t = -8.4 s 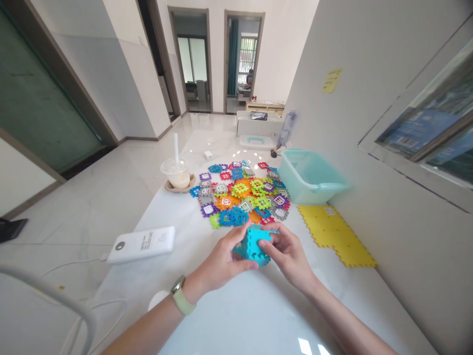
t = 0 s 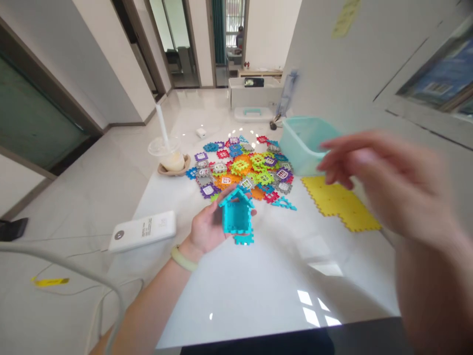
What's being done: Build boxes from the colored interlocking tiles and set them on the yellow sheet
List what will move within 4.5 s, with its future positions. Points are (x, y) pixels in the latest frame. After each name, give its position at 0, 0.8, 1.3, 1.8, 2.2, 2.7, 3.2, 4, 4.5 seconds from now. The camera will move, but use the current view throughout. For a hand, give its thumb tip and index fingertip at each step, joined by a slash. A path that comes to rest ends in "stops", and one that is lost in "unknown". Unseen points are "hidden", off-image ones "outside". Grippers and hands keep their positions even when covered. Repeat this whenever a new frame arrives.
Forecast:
turquoise tile box (house body): (237, 215) (229, 214) (252, 231) (252, 228) (247, 226) (249, 231) (255, 241) (251, 222) (255, 223)
turquoise tile roof section: (236, 196) (230, 195) (251, 207) (248, 208) (246, 216) (246, 219) (257, 217) (241, 208) (237, 210)
turquoise triangular tile: (284, 203) (285, 199) (264, 206) (264, 209) (264, 218) (264, 225) (262, 217) hidden hidden
left hand: (222, 201)/(236, 184) (216, 195)/(229, 191) (240, 208)/(244, 196) (240, 210)/(242, 194) (261, 236)/(248, 202) (260, 237)/(250, 203) (255, 219)/(254, 208) (236, 199)/(249, 199) (232, 200)/(249, 203)

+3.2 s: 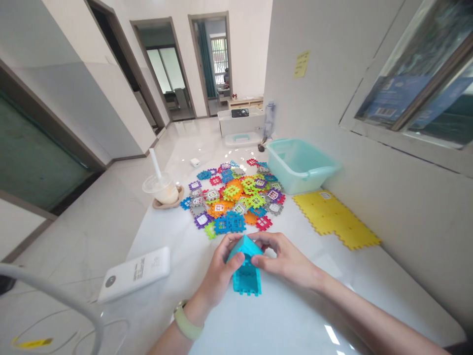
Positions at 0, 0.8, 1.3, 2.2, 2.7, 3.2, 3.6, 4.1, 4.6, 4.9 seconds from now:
turquoise tile box (house body): (247, 274) (243, 252) (247, 253) (255, 256) (244, 248) (253, 258) (256, 252) (255, 242) stops
turquoise tile roof section: (245, 248) (230, 238) (227, 240) (237, 254) (222, 240) (220, 244) (213, 240) (211, 239) (211, 240) (214, 249)
turquoise square tile: (240, 269) (240, 269) (240, 269) (240, 269) (240, 269) (240, 269) (240, 269) (240, 269) (237, 282) (246, 297)
left hand: (243, 251)/(243, 237) (225, 229)/(240, 227) (222, 230)/(239, 231) (232, 248)/(238, 247) (223, 233)/(223, 232) (220, 228)/(227, 229) (218, 230)/(217, 229) (214, 227)/(215, 226) (217, 233)/(214, 232) (220, 253)/(223, 241)
right hand: (250, 257)/(243, 249) (248, 246)/(245, 231) (255, 243)/(249, 239) (259, 242)/(251, 242) (250, 249)/(247, 238) (249, 250)/(248, 251) (264, 248)/(254, 239) (259, 242)/(251, 229) (248, 297)/(231, 292) (258, 311)/(238, 291)

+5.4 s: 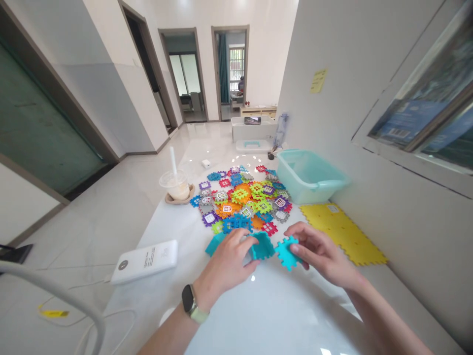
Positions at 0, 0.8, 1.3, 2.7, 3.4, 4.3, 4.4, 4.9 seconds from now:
turquoise tile box (house body): (261, 247) (254, 256) (256, 255) (264, 263) (262, 262) (263, 263) (267, 261) (271, 256)
turquoise tile roof section: (215, 245) (215, 245) (215, 245) (215, 245) (215, 245) (237, 243) (241, 244) (252, 252)
turquoise square tile: (288, 252) (259, 257) (258, 255) (265, 263) hidden hidden hidden hidden
left hand: (257, 260)/(260, 243) (246, 242)/(248, 225) (266, 272)/(250, 226) (263, 268)/(261, 240) (265, 281)/(263, 243) (236, 246)/(235, 232) (242, 250)/(240, 233) (253, 260)/(253, 234)
right hand: (289, 245)/(285, 241) (264, 263)/(258, 247) (261, 262)/(257, 248) (264, 261)/(267, 253) (266, 281)/(260, 252) (265, 266)/(260, 242) (267, 258)/(263, 247) (272, 245)/(264, 239)

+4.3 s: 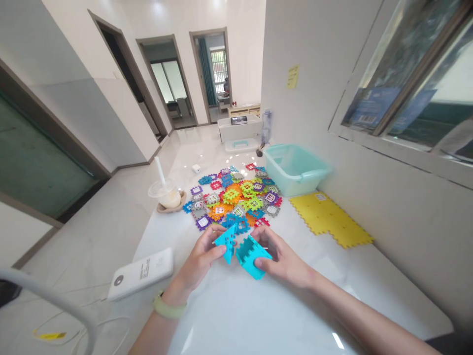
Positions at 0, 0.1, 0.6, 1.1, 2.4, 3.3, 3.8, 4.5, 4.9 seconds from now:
turquoise tile box (house body): (253, 257) (258, 255) (261, 250) (264, 253) (244, 243) (241, 243) (245, 255) (250, 255) (280, 222)
turquoise tile roof section: (227, 243) (231, 243) (243, 249) (246, 253) (242, 227) (234, 229) (241, 238) (253, 248) (281, 210)
left hand: (226, 245)/(225, 232) (232, 248)/(231, 232) (244, 256)/(243, 231) (248, 266)/(247, 236) (247, 259)/(233, 224) (247, 259)/(231, 229) (243, 271)/(242, 234) (248, 274)/(243, 230) (243, 266)/(238, 227)
right hand: (254, 260)/(250, 238) (256, 252)/(254, 242) (260, 239)/(254, 235) (264, 249)/(259, 239) (251, 259)/(245, 226) (248, 257)/(247, 224) (254, 281)/(249, 223) (261, 270)/(246, 230) (282, 227)/(278, 201)

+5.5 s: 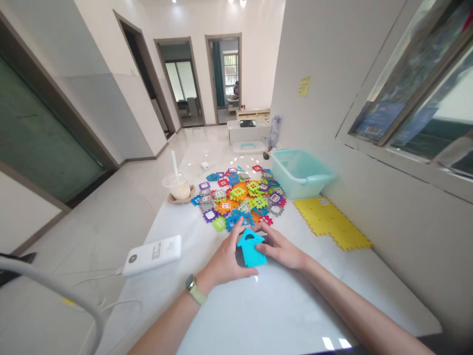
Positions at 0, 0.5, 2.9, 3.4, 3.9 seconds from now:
turquoise tile box (house body): (253, 251) (252, 239) (235, 232) (236, 237) (235, 233)
turquoise tile roof section: (250, 238) (253, 232) (226, 225) stops
left hand: (257, 275)/(240, 219) (249, 268)/(242, 219) (226, 233)/(234, 224) (225, 244)/(230, 231) (226, 231)/(233, 220)
right hand: (256, 248)/(252, 236) (258, 254)/(253, 226) unknown

